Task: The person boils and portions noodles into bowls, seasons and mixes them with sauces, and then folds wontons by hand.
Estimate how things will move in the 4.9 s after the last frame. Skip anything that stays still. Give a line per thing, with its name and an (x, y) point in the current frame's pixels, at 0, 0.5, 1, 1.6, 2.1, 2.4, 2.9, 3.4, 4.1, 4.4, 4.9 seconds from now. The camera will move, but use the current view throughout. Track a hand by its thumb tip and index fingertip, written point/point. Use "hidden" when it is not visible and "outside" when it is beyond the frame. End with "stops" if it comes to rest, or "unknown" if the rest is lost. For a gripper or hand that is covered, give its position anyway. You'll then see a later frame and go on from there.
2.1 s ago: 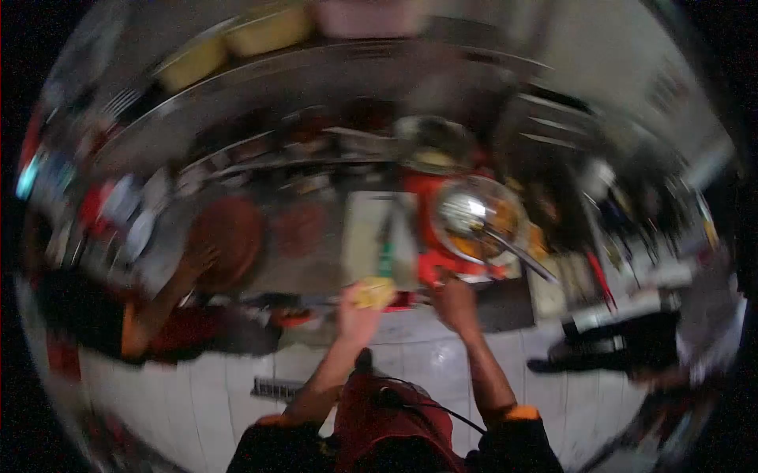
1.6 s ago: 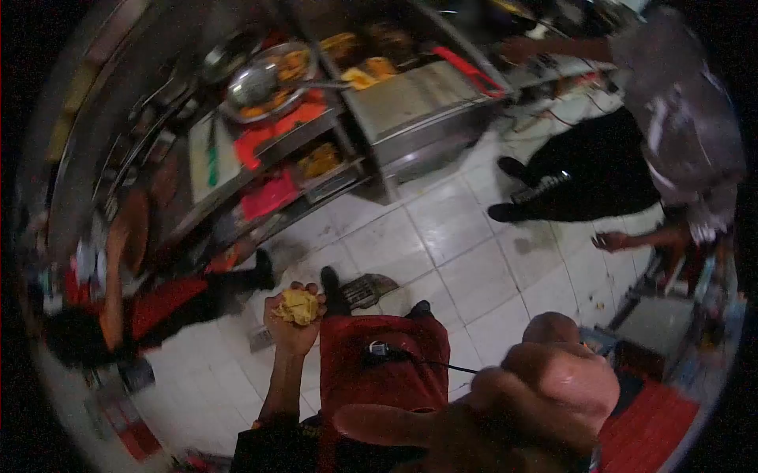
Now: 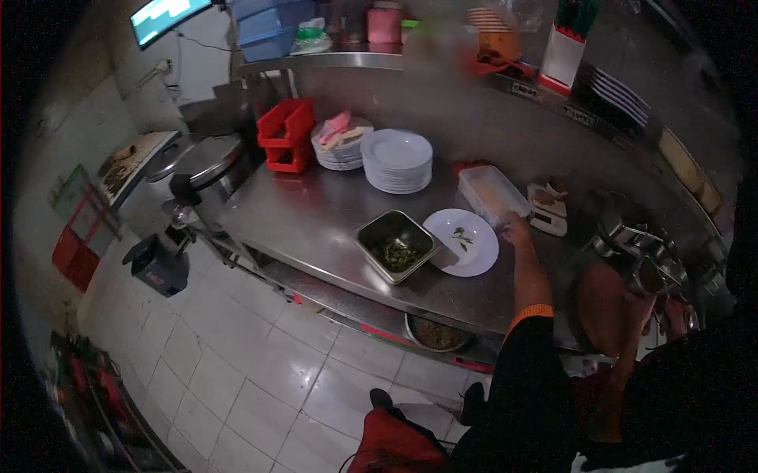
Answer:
clear plastic container of wonton wrappers: (509, 217) (498, 214) outside hidden hidden hidden hidden hidden hidden hidden hidden
clear plastic container lid: (510, 210) (500, 209) outside hidden hidden hidden hidden hidden hidden hidden hidden

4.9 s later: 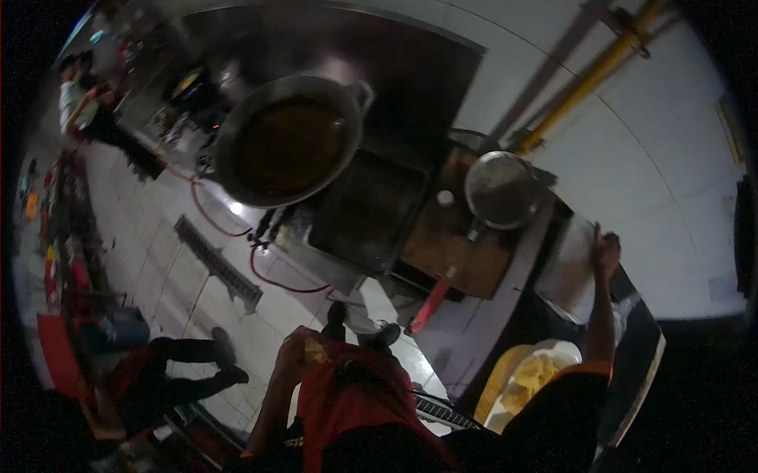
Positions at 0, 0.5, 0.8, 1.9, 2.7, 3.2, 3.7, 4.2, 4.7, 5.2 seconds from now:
handful of yellow wonton pieces: (314, 351) (360, 361) (334, 344) (247, 259) (245, 252) (243, 251) (244, 252) (205, 275) (191, 320) (200, 337)
red-handled mesh strainer: (502, 190) (502, 190) (502, 190) (402, 249) (405, 191) (403, 190) (404, 188) (365, 87) (316, 135) (264, 152)
left hand: (302, 336)/(317, 337) (352, 340)/(361, 347) (315, 315)/(331, 326) (245, 240)/(254, 240) (247, 241)/(252, 237) (245, 235)/(251, 236) (244, 236)/(251, 236) (197, 259)/(209, 259) (179, 308)/(188, 308) (187, 327)/(195, 324)
right hand: (597, 227)/(605, 238) (600, 223)/(608, 232) (467, 265)/(469, 253) (371, 285)/(374, 282) (370, 295)/(378, 287) (371, 292)/(376, 286) (370, 293)/(375, 287) (367, 222)/(378, 196) (335, 196)/(343, 181) (291, 200)/(295, 189)

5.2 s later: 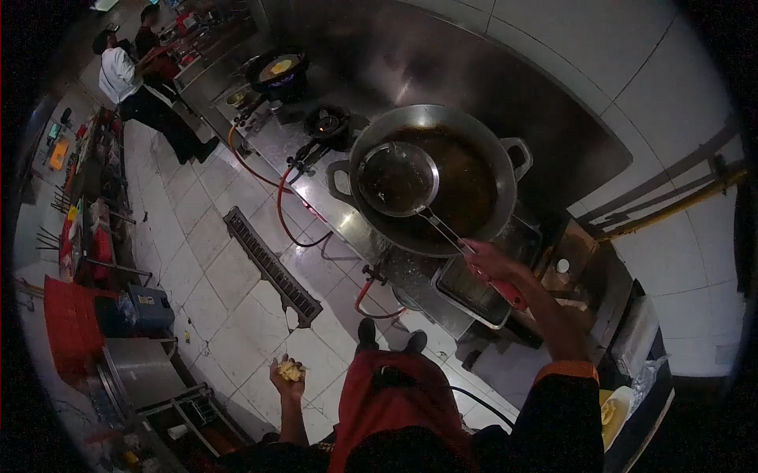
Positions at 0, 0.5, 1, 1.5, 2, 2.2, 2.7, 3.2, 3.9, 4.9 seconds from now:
handful of yellow wonton pieces: (290, 371) (290, 378) (283, 373) (251, 355) (254, 348) (256, 348) (256, 351) (253, 345) (255, 345) (253, 338)
red-handled mesh strainer: (398, 180) (449, 150) (475, 195) (407, 202) (454, 155) (499, 140) (431, 173) (405, 169) (413, 158) (426, 155)
left hand: (273, 359)/(285, 357) (272, 368)/(284, 365) (266, 360)/(279, 358) (238, 342)/(250, 341) (238, 336)/(251, 340) (241, 338)/(252, 340) (245, 345)/(253, 342) (241, 342)/(250, 338) (243, 340)/(251, 335) (241, 334)/(251, 327)
right hand: (465, 256)/(459, 241) (514, 236)/(509, 217) (544, 266)/(536, 245) (444, 289)/(443, 279) (460, 255)/(466, 240) (506, 244)/(522, 219) (451, 260)/(458, 244) (418, 257)/(421, 245) (418, 256)/(423, 241) (422, 246)/(421, 240)

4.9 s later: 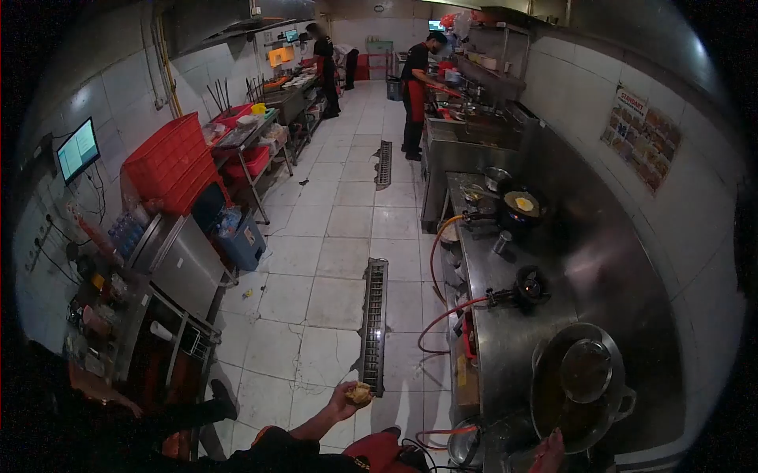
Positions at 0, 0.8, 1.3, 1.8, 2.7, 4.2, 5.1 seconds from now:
handful of yellow wonton pieces: (359, 394) (392, 388) (395, 397) outside hidden hidden hidden
red-handled mesh strainer: (586, 370) (621, 425) outside (564, 460) stops
left hand: (353, 383)/(364, 385) (391, 378)/(400, 385) (397, 394)/(398, 393) outside unknown
right hand: (556, 433)/(553, 428) outside outside outside unknown

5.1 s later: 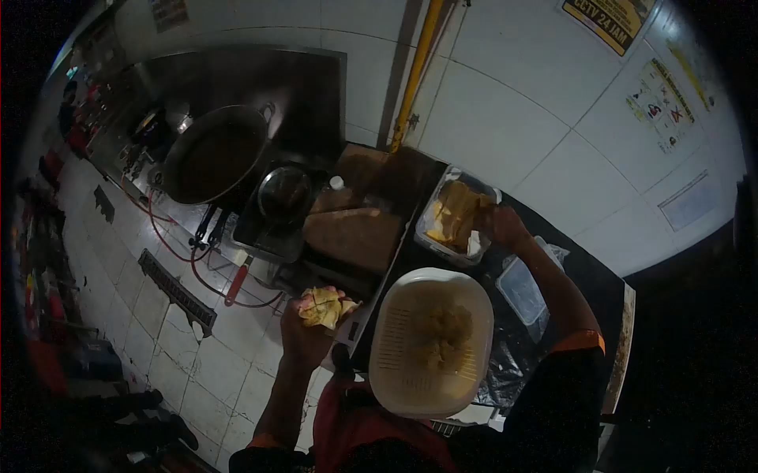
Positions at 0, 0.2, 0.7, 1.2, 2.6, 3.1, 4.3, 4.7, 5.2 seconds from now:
handful of yellow wonton pieces: (323, 306) (331, 303) (447, 291) (465, 321) (445, 370) (404, 346) (444, 334) stops
yellow wonton wrapper strip: (477, 210) (479, 209) (486, 261) (496, 281) (485, 350) (528, 298) (455, 338) (457, 331) (474, 299)
left hand: (303, 297)/(328, 292) (311, 294)/(337, 287) (435, 275)/(465, 252) (454, 308)/(475, 275) (440, 378)/(478, 350) (395, 345)/(427, 300) (436, 319)/(451, 307) (422, 316)/(445, 305) (424, 326)/(454, 310)
right hand: (484, 225)/(487, 224) (492, 212)/(490, 210) (503, 264)/(505, 257) (529, 282)/(526, 279) (484, 358)/(479, 327) (532, 289)/(530, 283) (464, 344)/(465, 326) (465, 361)/(464, 339) (477, 302)/(473, 309)

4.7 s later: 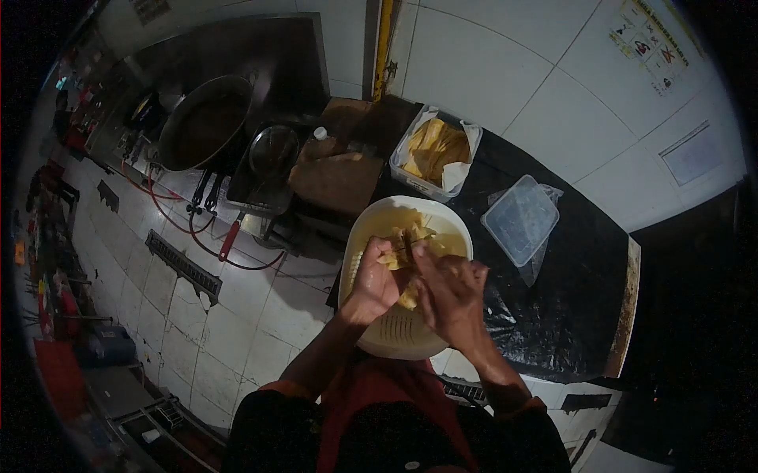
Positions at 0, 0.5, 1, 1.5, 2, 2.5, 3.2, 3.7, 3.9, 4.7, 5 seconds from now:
handful of yellow wonton pieces: (403, 253) (403, 259) (408, 271) (415, 278) (389, 261) (396, 263) (350, 262) (206, 267) (207, 299) (372, 270) (382, 260)
yellow wonton wrapper strip: (415, 246) (440, 219) (407, 257) (392, 253) (412, 243) (401, 243) (352, 243) hidden hidden hidden (417, 274)
left hand: (386, 238)/(411, 228) (382, 243)/(418, 230) (424, 282)/(434, 257) (419, 273)/(430, 259) (405, 254)/(413, 244) (406, 259)/(415, 252) (359, 264)/(372, 252) (223, 282)/(239, 263) (225, 316)/(237, 290) (356, 280)/(374, 262) (352, 271)/(378, 243)
right hand: (429, 283)/(420, 253) (446, 224)/(443, 233) (409, 259)/(412, 254) (425, 273)/(411, 256) (428, 273)/(416, 260) (423, 264)/(418, 256) (366, 273)/(361, 260) (221, 314)/(216, 300) (229, 345)/(220, 330) (413, 300)/(408, 279) (437, 276)/(435, 267)

